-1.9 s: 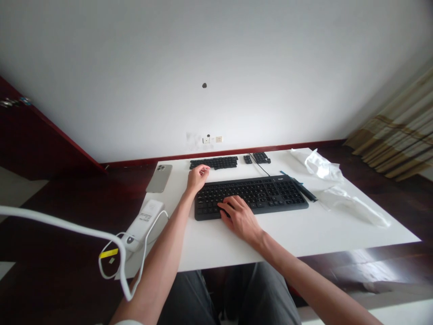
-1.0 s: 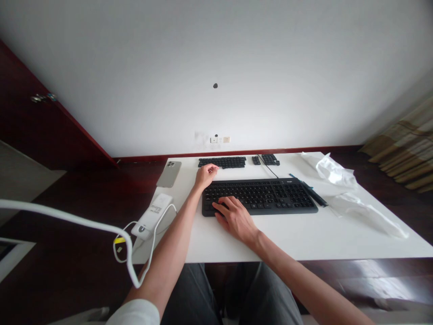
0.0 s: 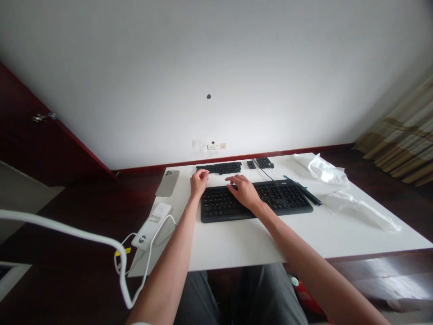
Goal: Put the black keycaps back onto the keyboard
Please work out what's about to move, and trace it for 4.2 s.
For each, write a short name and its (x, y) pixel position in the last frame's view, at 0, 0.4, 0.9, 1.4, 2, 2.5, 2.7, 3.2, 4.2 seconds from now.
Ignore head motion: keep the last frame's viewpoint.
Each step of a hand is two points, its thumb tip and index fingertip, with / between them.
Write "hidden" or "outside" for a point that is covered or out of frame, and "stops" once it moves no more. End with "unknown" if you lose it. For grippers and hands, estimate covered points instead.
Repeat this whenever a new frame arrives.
black keycap: hidden (221, 172) (220, 175) (224, 177) (231, 180) (247, 205) stops
right hand: (229, 184)/(225, 180) (223, 172)/(220, 170) (224, 175)/(221, 175) (222, 177)/(221, 177) (231, 180)/(230, 179) (245, 203)/(243, 205) (243, 202)/(242, 204) (245, 203)/(244, 206) (245, 205)/(246, 202)

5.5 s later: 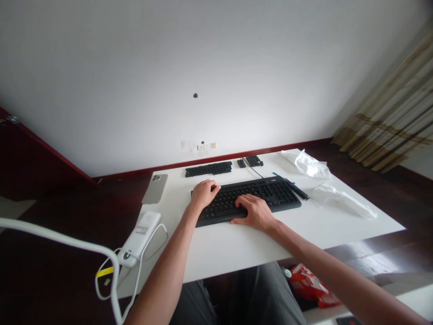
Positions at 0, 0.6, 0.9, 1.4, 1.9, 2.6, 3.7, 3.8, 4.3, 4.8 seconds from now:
black keycap: hidden hidden hidden hidden (216, 172) (215, 173) (213, 178) (213, 178) (214, 178) (231, 189)
left hand: (219, 186)/(219, 188) (216, 184)/(215, 182) (215, 183)/(215, 183) (204, 177)/(207, 178) (195, 175)/(198, 176) stops
right hand: (230, 221)/(239, 208) (226, 215)/(234, 201) (223, 210)/(228, 204) (211, 204)/(216, 204) (220, 170)/(216, 168) (222, 174)/(213, 173) (215, 178)/(210, 175) (215, 178)/(210, 174) (215, 178)/(210, 177) (234, 189)/(230, 188)

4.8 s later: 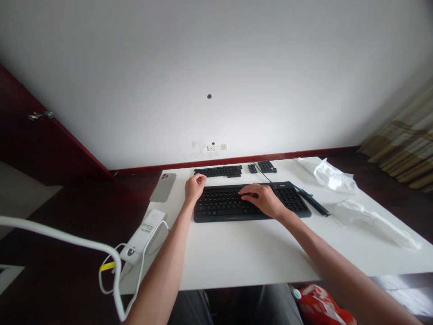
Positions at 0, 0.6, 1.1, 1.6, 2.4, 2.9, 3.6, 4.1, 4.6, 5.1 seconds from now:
black keycap: (240, 196) (244, 206) (244, 207) (244, 205) (244, 209) (245, 207) (247, 204) (247, 199) (247, 200) (250, 202)
right hand: (243, 196)/(239, 194) (246, 205)/(242, 207) (247, 206)/(242, 210) (247, 205)/(243, 205) (253, 210)/(241, 212) (259, 206)/(250, 196) (249, 206)/(247, 205) (250, 198)/(246, 200) (255, 203)/(247, 200) (253, 204)/(249, 202)

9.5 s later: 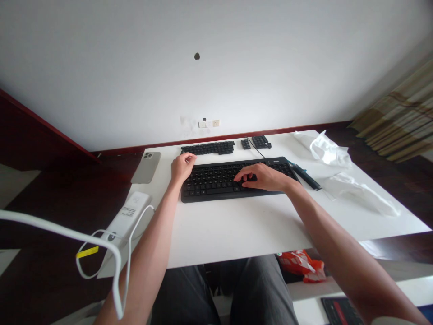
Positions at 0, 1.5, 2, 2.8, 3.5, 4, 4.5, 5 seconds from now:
right hand: (244, 184)/(235, 182) (245, 184)/(235, 182) (245, 182)/(237, 180) (243, 185)/(238, 182) (243, 181)/(239, 179) (245, 175)/(240, 174) (246, 175)/(242, 174) (245, 178)/(247, 175)

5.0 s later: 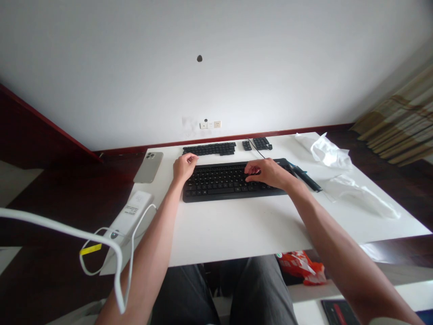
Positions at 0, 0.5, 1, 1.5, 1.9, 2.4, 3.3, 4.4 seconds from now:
right hand: (246, 179)/(248, 176) (247, 179)/(245, 177) (245, 178)/(243, 180) (247, 181)/(241, 179) (246, 179)/(244, 181) (245, 178)/(238, 175) (242, 183)/(238, 183) (242, 189)/(241, 181)

